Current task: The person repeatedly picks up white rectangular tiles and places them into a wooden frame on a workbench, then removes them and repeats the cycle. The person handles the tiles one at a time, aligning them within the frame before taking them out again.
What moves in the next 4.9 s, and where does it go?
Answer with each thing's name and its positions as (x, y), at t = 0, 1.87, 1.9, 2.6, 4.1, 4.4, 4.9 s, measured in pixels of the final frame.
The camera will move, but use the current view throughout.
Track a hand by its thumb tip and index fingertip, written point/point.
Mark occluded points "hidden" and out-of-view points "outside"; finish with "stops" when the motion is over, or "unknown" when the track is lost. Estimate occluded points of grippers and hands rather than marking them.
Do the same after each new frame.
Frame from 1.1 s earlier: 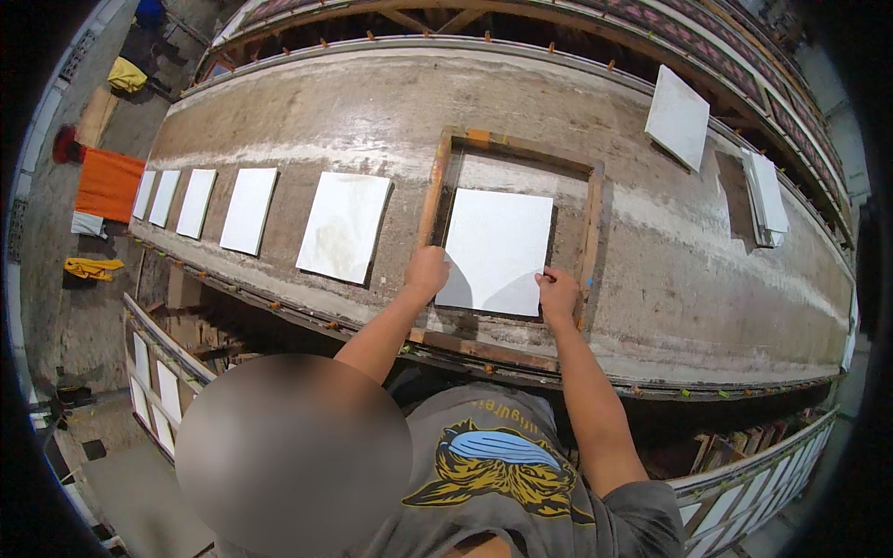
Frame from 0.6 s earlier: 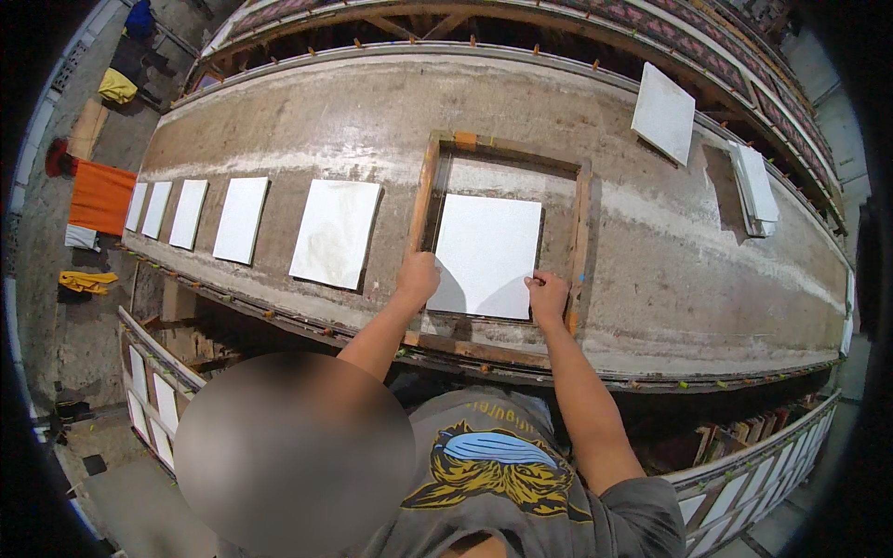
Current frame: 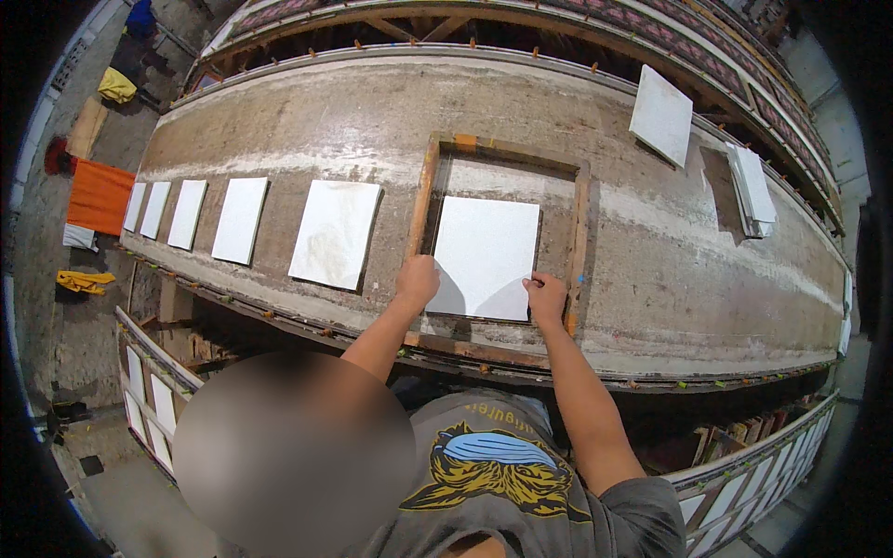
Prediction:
wooden frame: (497, 254) (497, 254) (497, 254) (495, 246) (609, 267) stops
left hand: (436, 271)/(429, 272) (479, 262)/(475, 239) (475, 261)/(471, 237) (414, 260)/(401, 256) (557, 290)/(537, 280) stops
right hand: (526, 282)/(535, 274) (504, 266)/(528, 239) (511, 267)/(536, 241) (564, 292)/(583, 286) (665, 309)/(676, 302) stops

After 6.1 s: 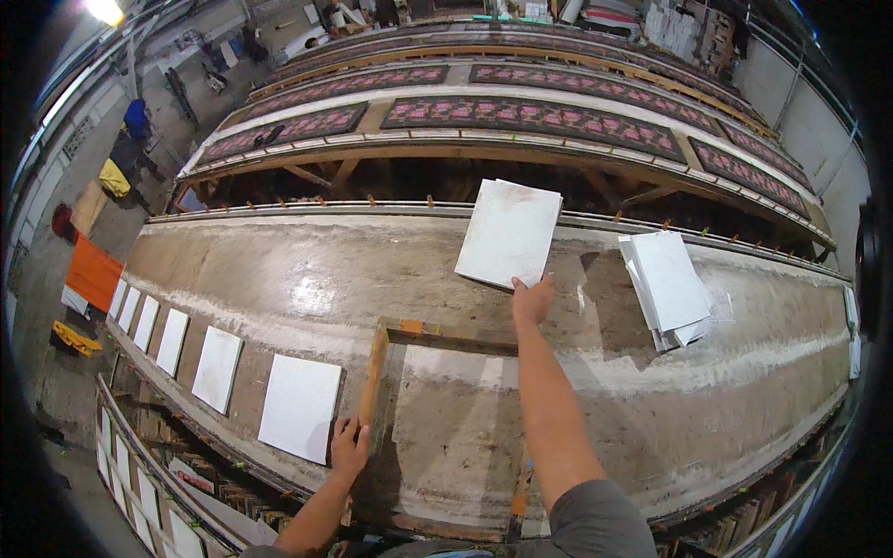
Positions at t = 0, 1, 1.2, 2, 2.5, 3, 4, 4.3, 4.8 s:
white tile with brown stain: (509, 234) (453, 429) (447, 432) (436, 436) stops
left hand: (366, 429)/(357, 416) (412, 432)/(402, 409) (411, 437)/(400, 420) (401, 438)/(393, 430) (402, 439)/(394, 432) (424, 441)/(415, 417) (438, 444)/(428, 414) stops
right hand: (518, 279)/(543, 278) (502, 442)/(514, 433) (498, 442)/(509, 433) (486, 443)/(497, 430) (484, 445)/(498, 433) (471, 442)/(489, 422) (451, 439)/(472, 412) (450, 444)/(471, 417) (434, 398)/(441, 383)

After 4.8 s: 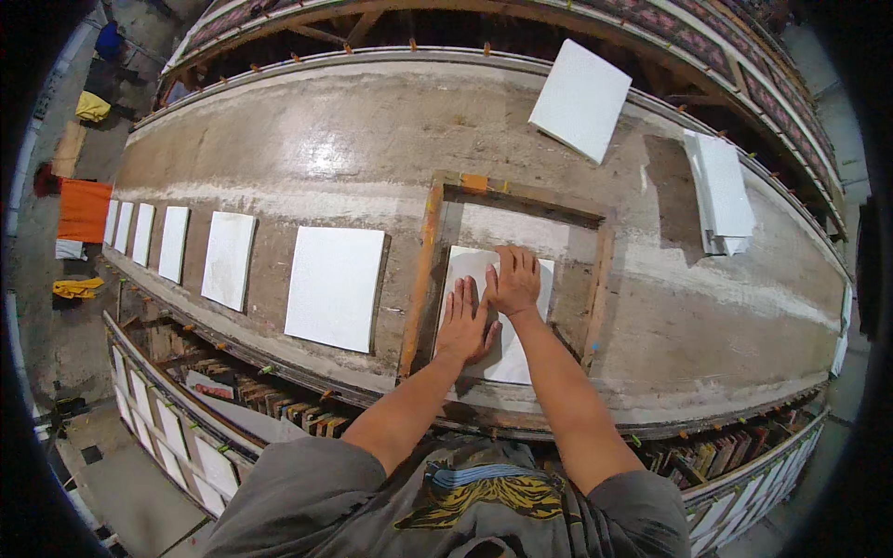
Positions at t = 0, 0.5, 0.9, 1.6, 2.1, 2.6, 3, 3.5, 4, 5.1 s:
wooden frame: (508, 300) (508, 300) (508, 300) (508, 300) (508, 300) (508, 300) (508, 300) (508, 300) (508, 300) (553, 277)
stack of white tiles: (721, 193) (721, 193) (721, 193) (713, 189) (701, 186) (735, 180) (756, 169) stops
left hand: (495, 322)/(484, 287) (495, 312)/(486, 277) (501, 286)/(480, 267) (687, 217)/(653, 217) (684, 204)/(665, 206) (719, 210)/(698, 201) (735, 180)/(711, 153) (701, 236)/(691, 208) (579, 298)/(577, 278) (450, 298)/(432, 293)
right hand: (492, 266)/(500, 249) (561, 344)/(579, 329) (630, 331)/(651, 324) (740, 216)/(749, 223) (728, 217)/(720, 212) (746, 221)/(742, 212) (758, 203)/(756, 203) (723, 240)/(738, 235) (595, 337)/(606, 316) (626, 319)/(645, 298)

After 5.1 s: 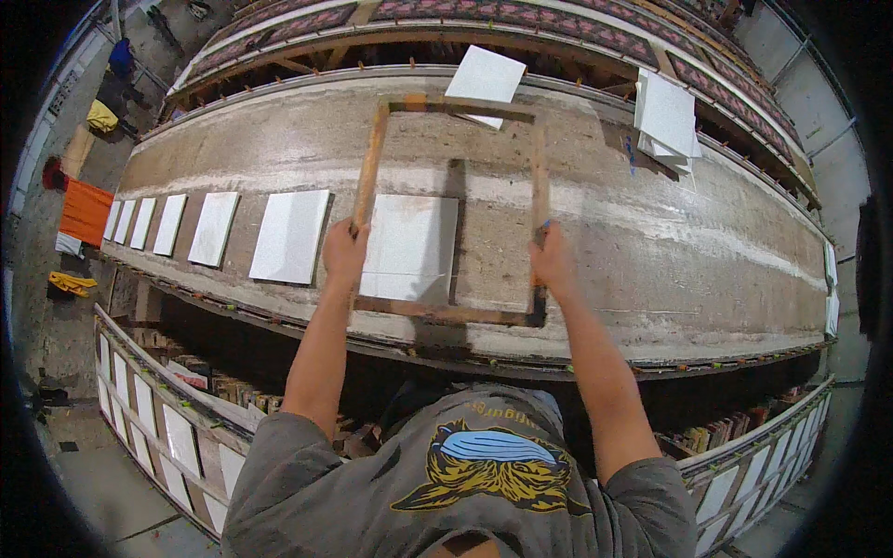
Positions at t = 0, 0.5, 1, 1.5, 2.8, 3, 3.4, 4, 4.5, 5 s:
wooden frame: (453, 209) (543, 248) (556, 261) stops
white tile: hidden hidden hidden hidden (657, 115) (654, 113) (636, 118) (604, 205) (579, 227) (556, 258)
left hand: (368, 226)/(356, 226) (472, 264)/(455, 259) (489, 280)/(471, 275) (490, 283)/(474, 274) (615, 209)/(606, 196) (612, 212)/(602, 199) (594, 172)/(583, 167) (565, 205)/(550, 168) (542, 208)/(527, 196) (518, 251)/(513, 241)
right hand: (533, 246)/(550, 228) (606, 286)/(622, 267) (616, 295)/(631, 275) (616, 300)/(629, 281) (657, 153)/(682, 155) (662, 146)/(678, 152) (661, 162)/(659, 164) (643, 208)/(643, 205) (622, 228)/(638, 217) (591, 256)/(602, 250)

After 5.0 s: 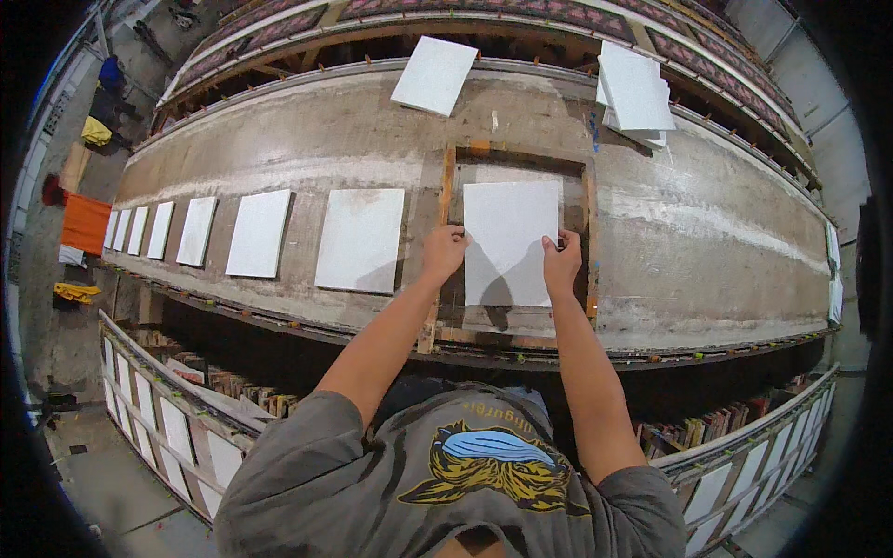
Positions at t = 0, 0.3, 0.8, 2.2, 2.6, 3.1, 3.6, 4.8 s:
white tile: (511, 243) (506, 254) (502, 252) (500, 255) (502, 254) (506, 260) (502, 259) (498, 254)
left hand: (469, 237)/(465, 226) (469, 247)/(464, 237) (468, 246)/(463, 236) (467, 249)/(460, 242) (484, 261)/(478, 235) (502, 259)/(494, 229) (505, 261)/(492, 228) (443, 269)/(423, 253)
right hand: (549, 239)/(562, 233) (540, 255)/(551, 250) (535, 255)/(547, 250) (531, 255)/(543, 251) (526, 251)/(543, 233) (509, 242)/(528, 218) (513, 222)/(529, 203) (576, 285)/(596, 270)

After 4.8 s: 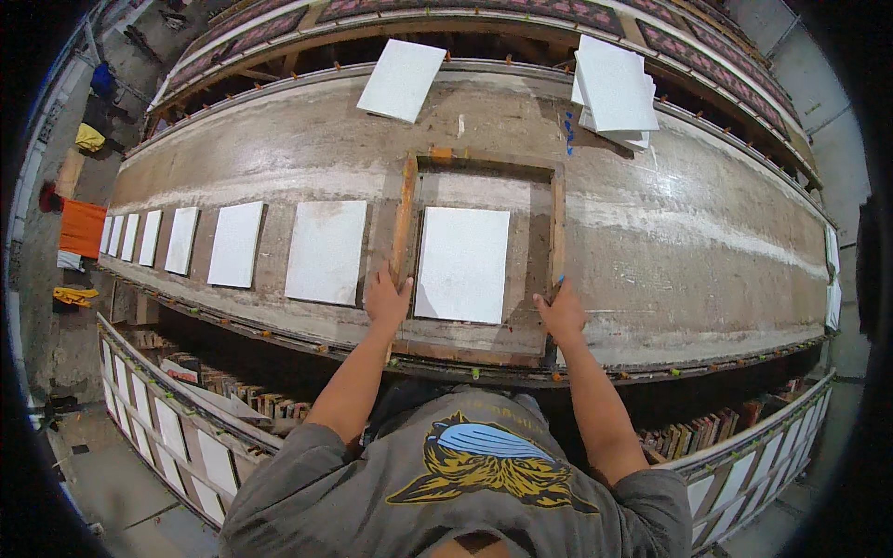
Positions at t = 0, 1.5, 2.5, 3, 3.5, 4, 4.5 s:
wooden frame: (477, 257) (589, 262) (592, 270) (598, 272) (590, 274) (593, 274) (616, 271)
white tile: hidden hidden hidden hidden (606, 92) (612, 106) (625, 211)
left hand: (406, 280)/(387, 263) (534, 285)/(513, 265) (538, 292)/(515, 275) (540, 267)/(519, 256) (540, 270)/(522, 260) (545, 267)/(525, 256) (592, 219)/(581, 216)
right hand: (544, 296)/(566, 281) (647, 299)/(661, 283) (653, 303)/(666, 288) (656, 275)/(674, 265) (634, 131)/(647, 133) (649, 150)/(644, 150) (665, 260)/(660, 254)

